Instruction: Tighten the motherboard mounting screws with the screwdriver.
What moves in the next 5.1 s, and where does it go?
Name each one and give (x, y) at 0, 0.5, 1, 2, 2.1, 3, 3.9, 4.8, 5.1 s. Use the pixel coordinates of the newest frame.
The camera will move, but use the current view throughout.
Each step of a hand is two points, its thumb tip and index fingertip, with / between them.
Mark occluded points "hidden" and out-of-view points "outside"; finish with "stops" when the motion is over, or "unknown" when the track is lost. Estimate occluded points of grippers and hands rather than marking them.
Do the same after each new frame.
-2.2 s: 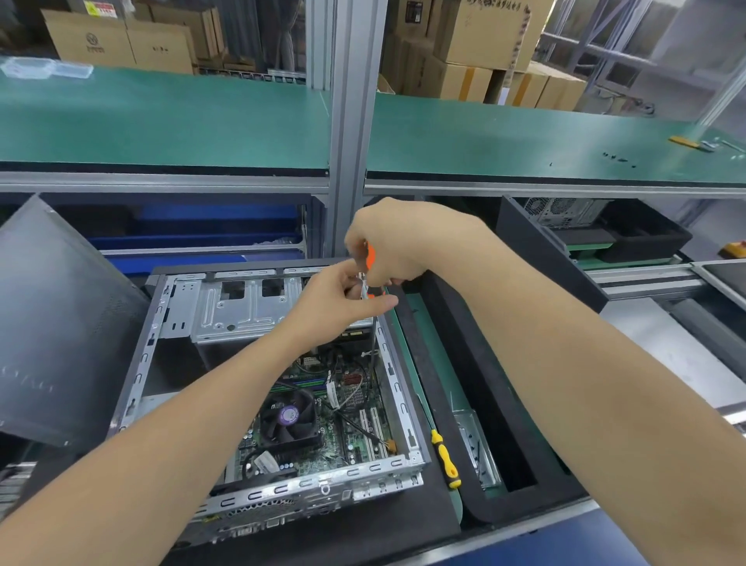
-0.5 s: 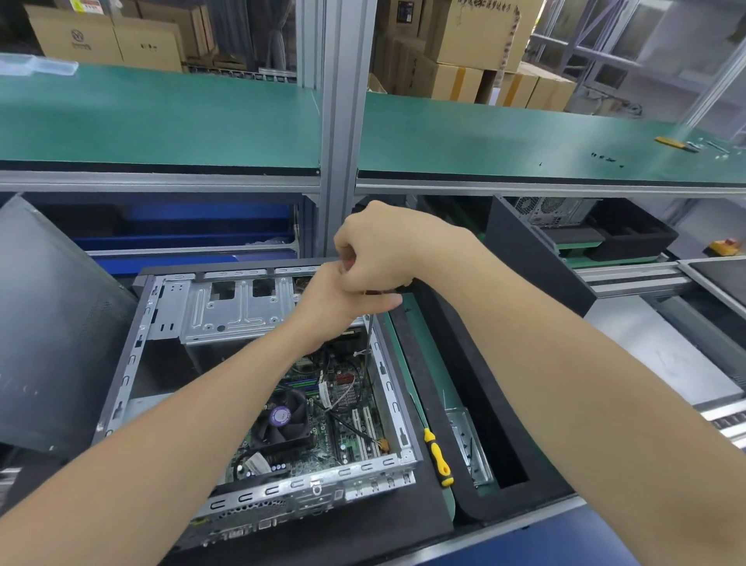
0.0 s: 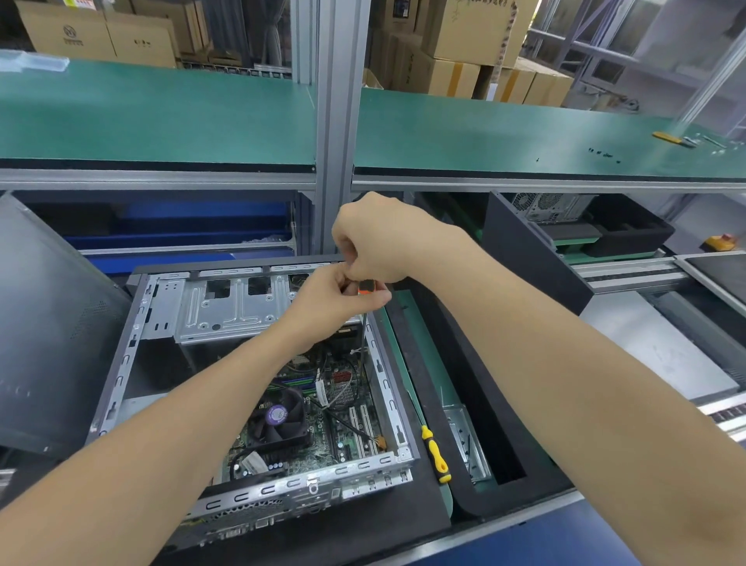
orange and black screwdriver: (366, 288) (359, 288) (362, 288) (341, 283) (337, 279) (341, 275) (352, 247) (343, 272) (312, 299)
left hand: (387, 293)/(381, 292) (380, 297)/(360, 292) (383, 295)/(372, 293) (345, 336)/(338, 328) (333, 351)/(335, 347) (325, 386)/(352, 389) (351, 396)/(348, 378) (309, 363)/(310, 380) (328, 353)/(336, 365)
right hand: (358, 258)/(351, 255) (332, 261)/(344, 260) (360, 266)/(352, 261) (326, 275)/(338, 272) (316, 279)/(341, 291) (322, 268)/(333, 281) (335, 237)/(350, 258) (329, 262)/(333, 265) (292, 274)/(303, 294)

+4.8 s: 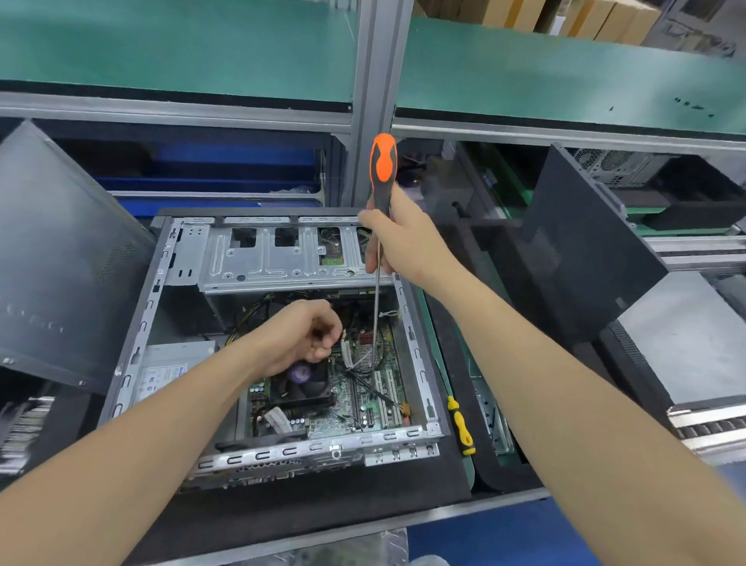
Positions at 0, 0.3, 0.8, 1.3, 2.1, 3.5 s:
orange and black screwdriver: (380, 228) (343, 255) (338, 283) (338, 284) (335, 287) (376, 335)
left hand: (336, 324)/(337, 342) (357, 315)/(365, 329) (361, 328)/(361, 357) (359, 331)/(354, 362) (363, 336)/(355, 366) (375, 364)/(362, 371)
right hand: (365, 215)/(369, 219) (323, 226)/(333, 249) (319, 260)/(332, 275) (320, 260)/(332, 273) (317, 271)/(328, 282) (344, 298)/(377, 290)

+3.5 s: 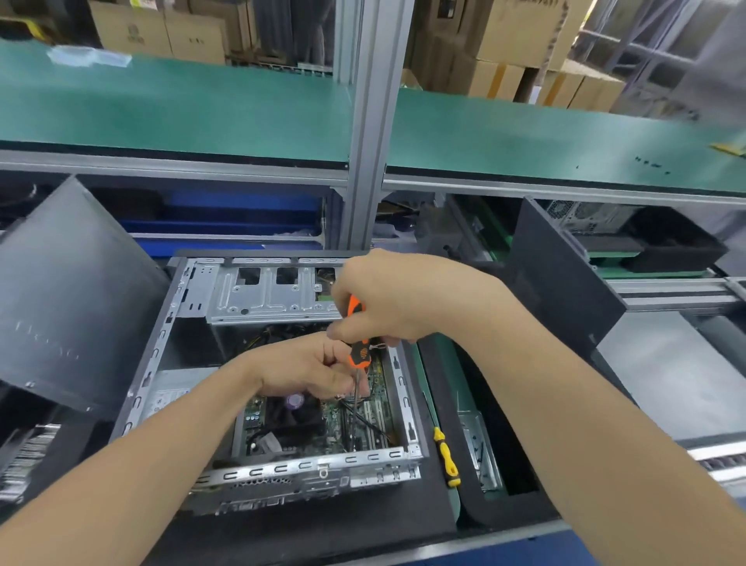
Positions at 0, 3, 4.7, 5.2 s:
orange and black screwdriver: (360, 359) (353, 355) (347, 358) (346, 354)
left hand: (360, 387)/(350, 396) (366, 380)/(374, 355) (341, 373)/(367, 350) (370, 367)/(371, 350)
right hand: (332, 325)/(360, 320) (289, 323)/(357, 303) (330, 344)/(329, 328) (272, 339)/(339, 312)

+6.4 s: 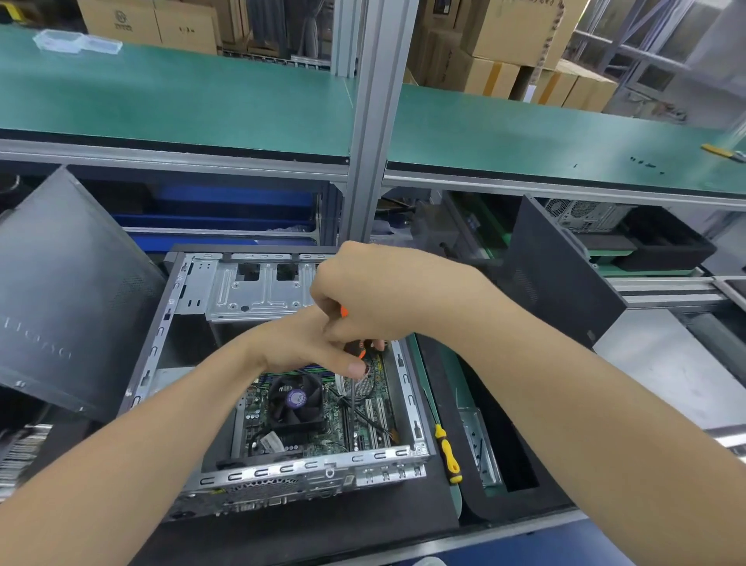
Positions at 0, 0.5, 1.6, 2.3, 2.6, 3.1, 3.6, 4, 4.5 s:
orange and black screwdriver: (360, 351) (357, 355) (328, 309) (330, 314) (336, 304) (349, 286) (378, 236) (385, 233) (340, 312)
left hand: (364, 368)/(387, 339) (360, 367)/(369, 354) (331, 359)/(330, 362) (333, 367)/(331, 374) (330, 375)/(316, 380) (338, 385)/(351, 386) (369, 411)/(362, 395) (359, 389)/(349, 392) (361, 379)/(354, 380)
right hand: (332, 323)/(344, 317) (312, 338)/(329, 316) (311, 302)/(320, 314) (313, 305)/(323, 315) (321, 296)/(328, 307) (334, 279)/(339, 290) (365, 225)/(370, 240) (372, 222)/(375, 236) (321, 299)/(337, 321)

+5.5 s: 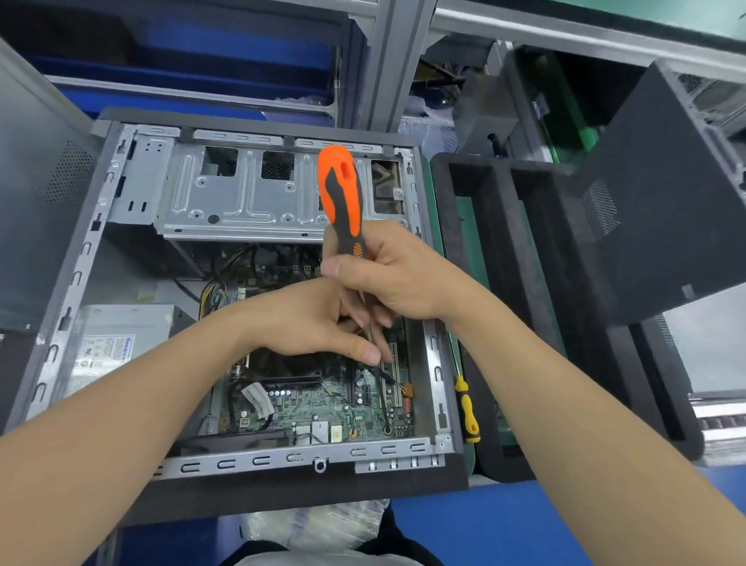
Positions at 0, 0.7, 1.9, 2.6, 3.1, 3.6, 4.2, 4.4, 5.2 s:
orange and black screwdriver: (356, 264) (434, 345) hidden (472, 389) (475, 382) (474, 351) (472, 364) (463, 403) (459, 366)
left hand: (387, 360)/(391, 354) (435, 399)/(433, 420) (505, 426)/(478, 390) (474, 433)/(456, 353) (495, 413)/(464, 378) (490, 425)/(460, 345) (481, 412)/(446, 367) (441, 413)/(423, 364) (478, 400)/(430, 357)
right hand: (325, 266)/(338, 279) (371, 253)/(465, 280) (412, 316)/(556, 377) (472, 430)/(451, 412) (464, 371)/(482, 351) (447, 411)/(454, 380) (482, 395)/(472, 390) (515, 398)/(464, 432) (439, 325)/(455, 336)

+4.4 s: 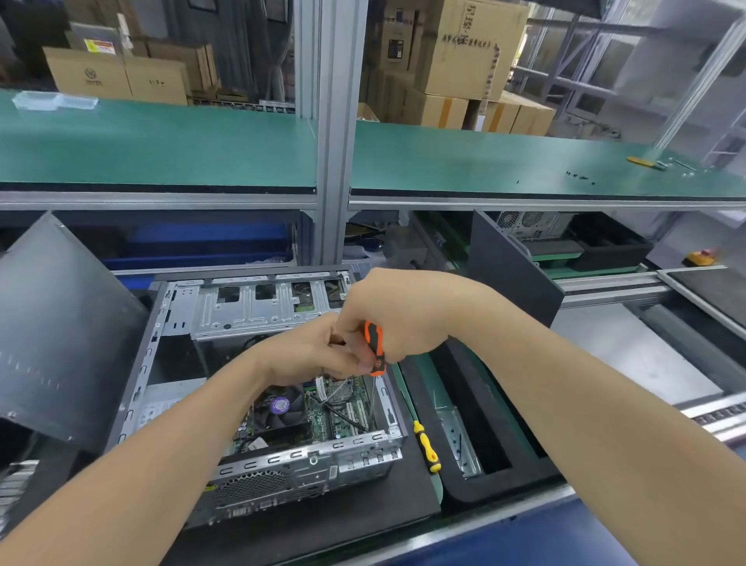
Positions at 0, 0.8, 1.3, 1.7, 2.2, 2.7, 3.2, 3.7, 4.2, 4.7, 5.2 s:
orange and black screwdriver: (377, 362) (374, 349) (377, 361) (370, 340) (377, 353) (320, 327) (302, 326) (304, 327) (314, 304) (328, 233) (353, 227)
left hand: (368, 370)/(363, 366) (386, 363)/(367, 364) (380, 371)/(372, 352) (389, 361)/(386, 343) (379, 364)/(345, 361) (331, 392)/(335, 391) (330, 398)/(333, 401) (327, 400)/(332, 401) (332, 413)/(338, 407) (353, 407)/(354, 394) (337, 387)/(328, 396)
right hand: (392, 343)/(370, 358) (354, 321)/(365, 329) (338, 346)/(354, 333) (353, 328)/(365, 321) (344, 341)/(356, 319) (307, 339)/(323, 342) (297, 336)/(309, 337) (298, 338)/(314, 338) (307, 313)/(320, 319) (320, 243)/(332, 252) (341, 232)/(348, 243)

